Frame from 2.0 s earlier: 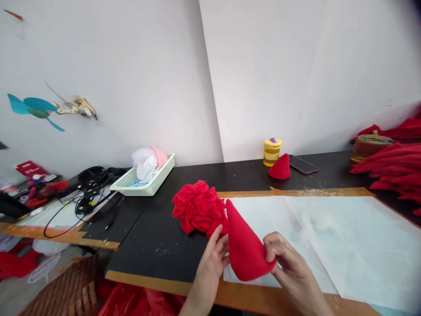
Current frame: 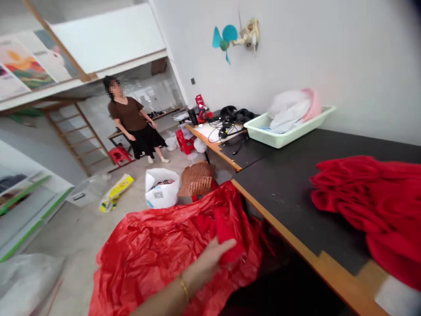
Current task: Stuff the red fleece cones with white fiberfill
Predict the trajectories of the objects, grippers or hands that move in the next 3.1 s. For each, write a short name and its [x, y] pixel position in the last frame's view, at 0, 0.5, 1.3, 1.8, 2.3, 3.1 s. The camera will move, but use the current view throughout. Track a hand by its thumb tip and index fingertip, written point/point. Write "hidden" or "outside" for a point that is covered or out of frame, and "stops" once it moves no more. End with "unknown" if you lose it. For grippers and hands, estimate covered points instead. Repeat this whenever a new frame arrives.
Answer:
left hand: [234, 240]/[237, 239] [325, 231]/[339, 226] unknown

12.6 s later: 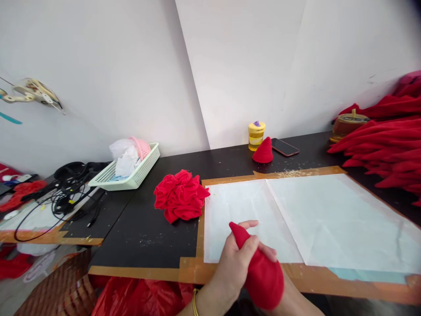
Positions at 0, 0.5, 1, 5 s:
red fleece cone: [260, 268] [235, 232] [245, 238] [234, 207]
left hand: [258, 234]/[256, 222] [213, 199]/[220, 199] [241, 212]/[235, 208] [247, 230]/[258, 228]
right hand: [232, 241]/[215, 228] [232, 243]/[226, 236] [241, 247]/[236, 219] [338, 209]/[309, 193]

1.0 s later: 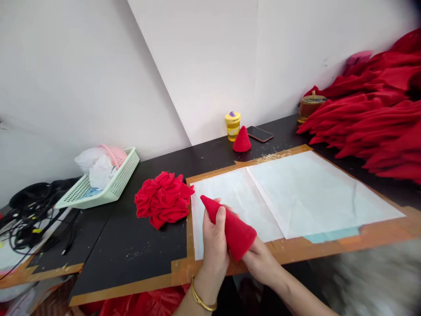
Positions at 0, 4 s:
red fleece cone: [232, 229] [218, 202]
left hand: [224, 206]/[220, 202] [230, 223]/[240, 218]
right hand: [228, 240]/[221, 214] [309, 185]/[285, 175]

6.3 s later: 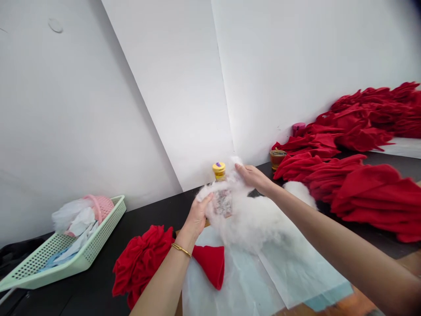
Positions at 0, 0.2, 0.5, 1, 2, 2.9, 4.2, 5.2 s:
large white fiberfill mass: [257, 219] [258, 221] [260, 221] [279, 219] hidden [284, 222] stops
handful of white fiberfill: hidden hidden [211, 196] [194, 194] [211, 203] [235, 228] [241, 241] [222, 263]
left hand: [215, 192]/[211, 187] [224, 190]/[217, 182] [208, 186]/[206, 185] [188, 181]/[187, 180] [214, 196]/[210, 193] [230, 243]/[224, 215] [235, 243]/[235, 232] [211, 249]/[213, 248]

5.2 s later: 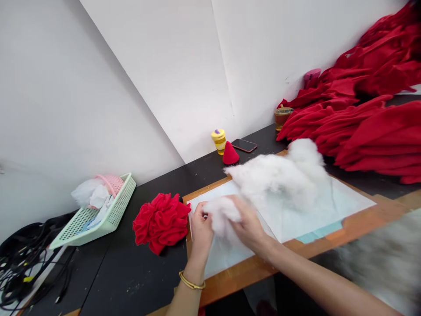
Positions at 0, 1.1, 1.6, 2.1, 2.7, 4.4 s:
red fleece cone: hidden [210, 208] [203, 205] [222, 198] [208, 201] [203, 218]
handful of white fiberfill: [222, 217] [233, 232] [225, 217] [215, 216] hidden hidden
left hand: [212, 207]/[214, 207] [224, 214]/[229, 214] [216, 208]/[218, 206] [217, 208]/[213, 200] [224, 212]/[230, 209] unknown
right hand: [232, 213]/[221, 205] [221, 223]/[222, 229] [228, 202]/[218, 195] [232, 229]/[215, 211] [222, 221]/[218, 225] [204, 227]/[194, 222]

